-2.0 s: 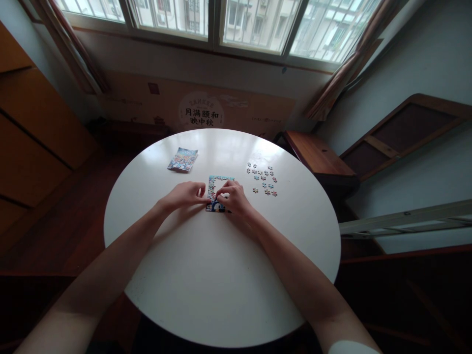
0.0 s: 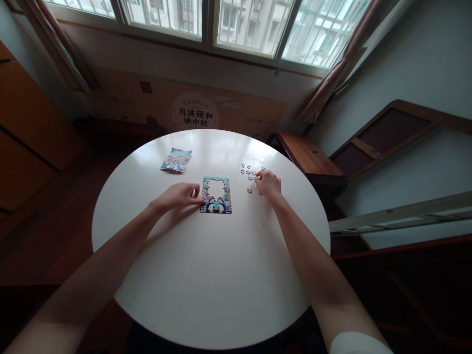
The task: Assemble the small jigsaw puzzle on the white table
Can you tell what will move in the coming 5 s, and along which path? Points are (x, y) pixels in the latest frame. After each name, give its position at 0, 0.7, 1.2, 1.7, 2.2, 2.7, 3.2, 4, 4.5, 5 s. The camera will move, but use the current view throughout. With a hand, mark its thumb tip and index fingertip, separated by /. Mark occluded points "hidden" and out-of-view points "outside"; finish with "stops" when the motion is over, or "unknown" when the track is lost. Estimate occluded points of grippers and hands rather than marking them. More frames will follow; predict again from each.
small jigsaw piece: hidden (256, 179) (218, 189) (215, 196) (215, 197) (217, 197) hidden hidden hidden hidden
left hand: (205, 202)/(194, 199) (205, 202)/(194, 199) (205, 202)/(194, 199) (205, 202)/(195, 199) (205, 202)/(194, 199) (205, 202)/(194, 199) (207, 198)/(205, 187) (207, 200)/(205, 191) (207, 201)/(205, 191) (205, 197)/(198, 196)
right hand: (255, 178)/(255, 177) (255, 179)/(257, 177) (219, 189)/(216, 189) (216, 197)/(213, 198) (218, 196)/(215, 194) (219, 196)/(218, 198) (227, 190)/(224, 188) (226, 193)/(222, 190) (225, 194)/(222, 190) (226, 192)/(227, 194)

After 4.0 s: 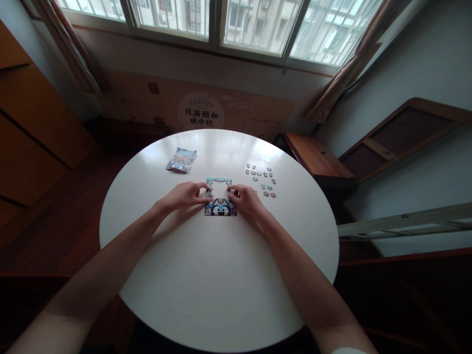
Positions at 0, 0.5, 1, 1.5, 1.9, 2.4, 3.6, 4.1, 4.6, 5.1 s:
left hand: (211, 200)/(209, 191) (211, 201)/(209, 191) (210, 197)/(202, 196) (210, 197)/(201, 199) (210, 198)/(201, 199) (210, 197)/(201, 199) (192, 174)/(192, 187) (189, 173)/(190, 185) (188, 176)/(191, 161) (190, 172)/(191, 161)
right hand: (230, 194)/(226, 190) (230, 194)/(226, 190) (230, 192)/(231, 195) (228, 193)/(232, 197) (228, 193)/(231, 198) (228, 193)/(232, 198) (273, 169)/(267, 166) (309, 178)/(307, 171) (301, 175)/(305, 169) (298, 183)/(301, 171)

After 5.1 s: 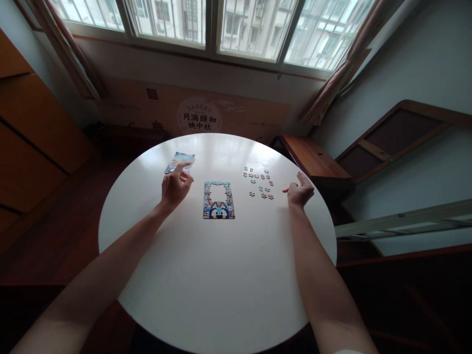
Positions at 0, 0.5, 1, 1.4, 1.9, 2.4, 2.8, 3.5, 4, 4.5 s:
left hand: (189, 176)/(190, 164) (187, 182)/(194, 171) (187, 178)/(193, 173) (191, 175)/(192, 193) (190, 179)/(194, 191) (196, 180)/(196, 187) stops

